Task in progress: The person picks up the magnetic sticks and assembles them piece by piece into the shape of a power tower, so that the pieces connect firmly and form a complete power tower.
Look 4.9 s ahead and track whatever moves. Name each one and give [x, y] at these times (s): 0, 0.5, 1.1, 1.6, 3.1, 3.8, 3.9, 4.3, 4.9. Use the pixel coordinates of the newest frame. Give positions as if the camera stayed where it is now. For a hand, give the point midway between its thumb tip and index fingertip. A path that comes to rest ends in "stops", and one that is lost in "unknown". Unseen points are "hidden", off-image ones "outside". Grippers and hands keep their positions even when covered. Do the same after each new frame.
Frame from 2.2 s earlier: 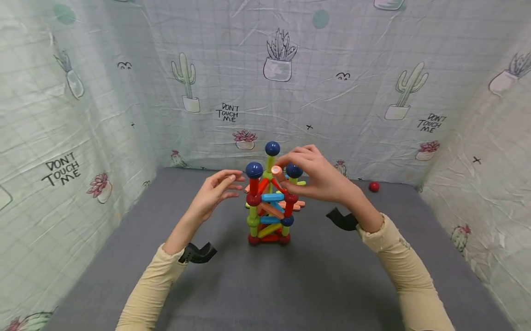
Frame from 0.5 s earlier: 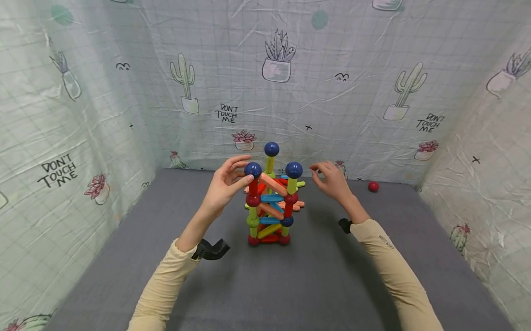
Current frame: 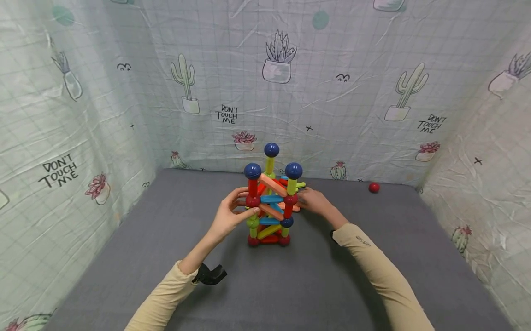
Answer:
long orange magnetic stick: [273, 185] [267, 183] [265, 177] [265, 177] [264, 178] [264, 163] [264, 163] [269, 169] [270, 171]
long orange magnetic stick: [299, 205] [299, 204] [310, 173] [291, 178] hidden [269, 182] [264, 182] [250, 168] [251, 167]
left hand: [253, 200] [248, 195] [254, 178] [234, 163] [270, 203] [243, 193] [239, 187] [242, 176] [229, 167]
right hand: [295, 202] [304, 208] [305, 176] [291, 178] [294, 175] [296, 193] [292, 199] [269, 216] [302, 197]

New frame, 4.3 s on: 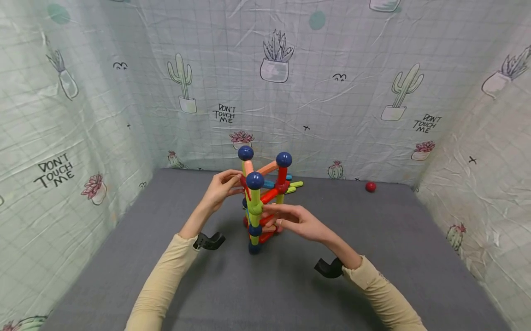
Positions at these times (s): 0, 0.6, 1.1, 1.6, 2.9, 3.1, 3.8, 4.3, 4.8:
long orange magnetic stick: [268, 168] [269, 170] [269, 170] [269, 170] [269, 170] [269, 170] [268, 172] [270, 176] [273, 182]
long orange magnetic stick: [249, 167] [250, 166] [250, 166] [250, 166] [250, 166] [250, 166] [251, 174] [253, 174] [260, 176]
long orange magnetic stick: [290, 208] [290, 208] [290, 208] [290, 210] [277, 190] [277, 191] [277, 190] [275, 193] [264, 196]
left hand: [241, 176] [228, 167] [251, 175] [252, 177] [253, 180] [258, 182] [254, 202] [252, 208] [242, 200]
right hand: [268, 215] [300, 196] [288, 206] [295, 211] [275, 193] [274, 193] [287, 185] [286, 194] [294, 199]

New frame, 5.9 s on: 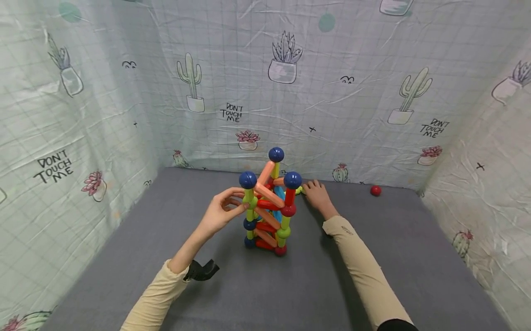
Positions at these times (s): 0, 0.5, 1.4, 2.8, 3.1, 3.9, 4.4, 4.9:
long orange magnetic stick: [279, 181] [279, 181] hidden hidden hidden [268, 198] stops
long orange magnetic stick: [265, 173] [265, 173] [265, 173] [265, 173] [274, 167] [271, 184] stops
short lime-green magnetic stick: [303, 189] [306, 194] [274, 174] [271, 179] [268, 178] [249, 171] stops
left hand: [246, 199] [240, 194] [248, 178] [242, 201] [244, 197] [236, 179] [242, 183] [245, 186]
right hand: [303, 192] [305, 193] [270, 178] [294, 203] [294, 208] [292, 221] [294, 189] [293, 192]

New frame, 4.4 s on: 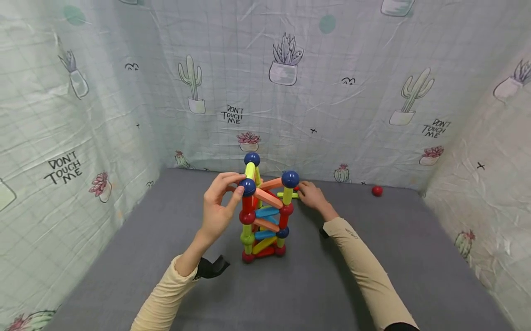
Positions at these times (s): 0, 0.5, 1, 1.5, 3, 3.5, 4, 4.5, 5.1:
magnetic stick-and-ball tower: [265, 214] [265, 214] [265, 214] [265, 214] [265, 214] [265, 214] [265, 214] [267, 215] [297, 209]
long orange magnetic stick: [268, 198] [268, 198] [268, 198] [268, 198] [268, 198] [268, 198] [268, 198] [270, 199] [288, 184]
short lime-green magnetic stick: [250, 171] [250, 171] [250, 171] [250, 171] [250, 171] [250, 171] [250, 171] [250, 171] [306, 159]
short red magnetic stick: [297, 188] [297, 189] [305, 191] [307, 198] [274, 181] [271, 183] [271, 183] [270, 184] [292, 170]
left hand: [241, 183] [244, 186] [244, 186] [244, 186] [246, 188] [256, 187] [262, 186] [249, 208] [279, 181]
right hand: [295, 190] [294, 193] [305, 192] [307, 200] [273, 182] [274, 186] [287, 184] [290, 205] [300, 218]

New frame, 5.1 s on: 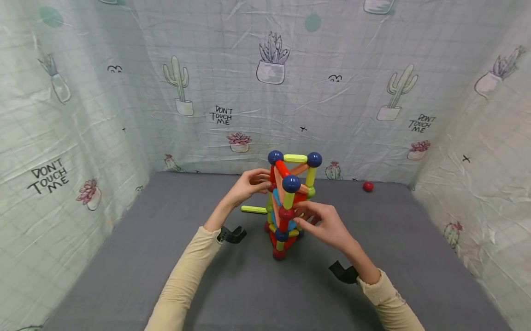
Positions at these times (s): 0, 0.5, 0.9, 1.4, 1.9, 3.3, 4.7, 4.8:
magnetic stick-and-ball tower: [288, 208] [281, 206] [282, 206] [282, 208] [271, 206] stops
long orange magnetic stick: [279, 184] hidden hidden hidden [257, 183] [255, 183] hidden hidden
long orange magnetic stick: [299, 169] [285, 173] [289, 176] [289, 177] [278, 171] [274, 169] hidden hidden
short lime-green magnetic stick: [295, 158] [284, 158] [290, 161] [290, 162] [274, 159] stops
short red magnetic stick: [282, 169] [265, 166] [270, 166] [273, 169] [262, 170] [257, 165] stops
left hand: [270, 180] [265, 177] [269, 178] [266, 180] [250, 181] [246, 183] [274, 184] [275, 184]
right hand: [292, 217] [271, 223] [270, 222] [305, 228] [302, 185] [287, 187] [285, 174] [284, 175]

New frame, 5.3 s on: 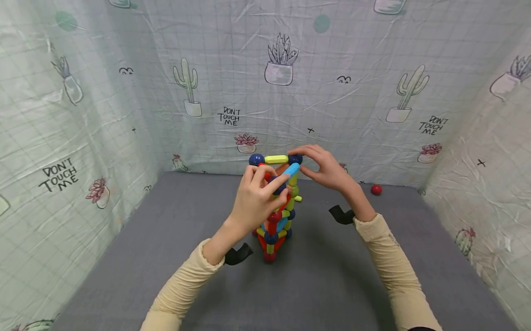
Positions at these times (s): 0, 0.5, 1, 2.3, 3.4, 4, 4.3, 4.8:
magnetic stick-and-ball tower: [275, 209] [275, 209] [283, 206] [297, 205] stops
short lime-green magnetic stick: [276, 159] [276, 159] [287, 161] [313, 164] stops
short red magnetic stick: [267, 167] [270, 168] [272, 169] [294, 162] stops
short blue magnetic stick: [290, 171] [288, 174] [292, 174] [304, 175] stops
long lime-green magnetic stick: [256, 209] [256, 209] [256, 209] [285, 149] stops
long orange magnetic stick: hidden hidden [255, 187] [255, 187] [255, 187] [255, 183] [255, 181] [300, 127]
left hand: [287, 184] [284, 187] [272, 205] [281, 154] [253, 190] [248, 194] [249, 183] [295, 132]
right hand: [293, 163] [296, 166] [298, 195] [316, 208] stops

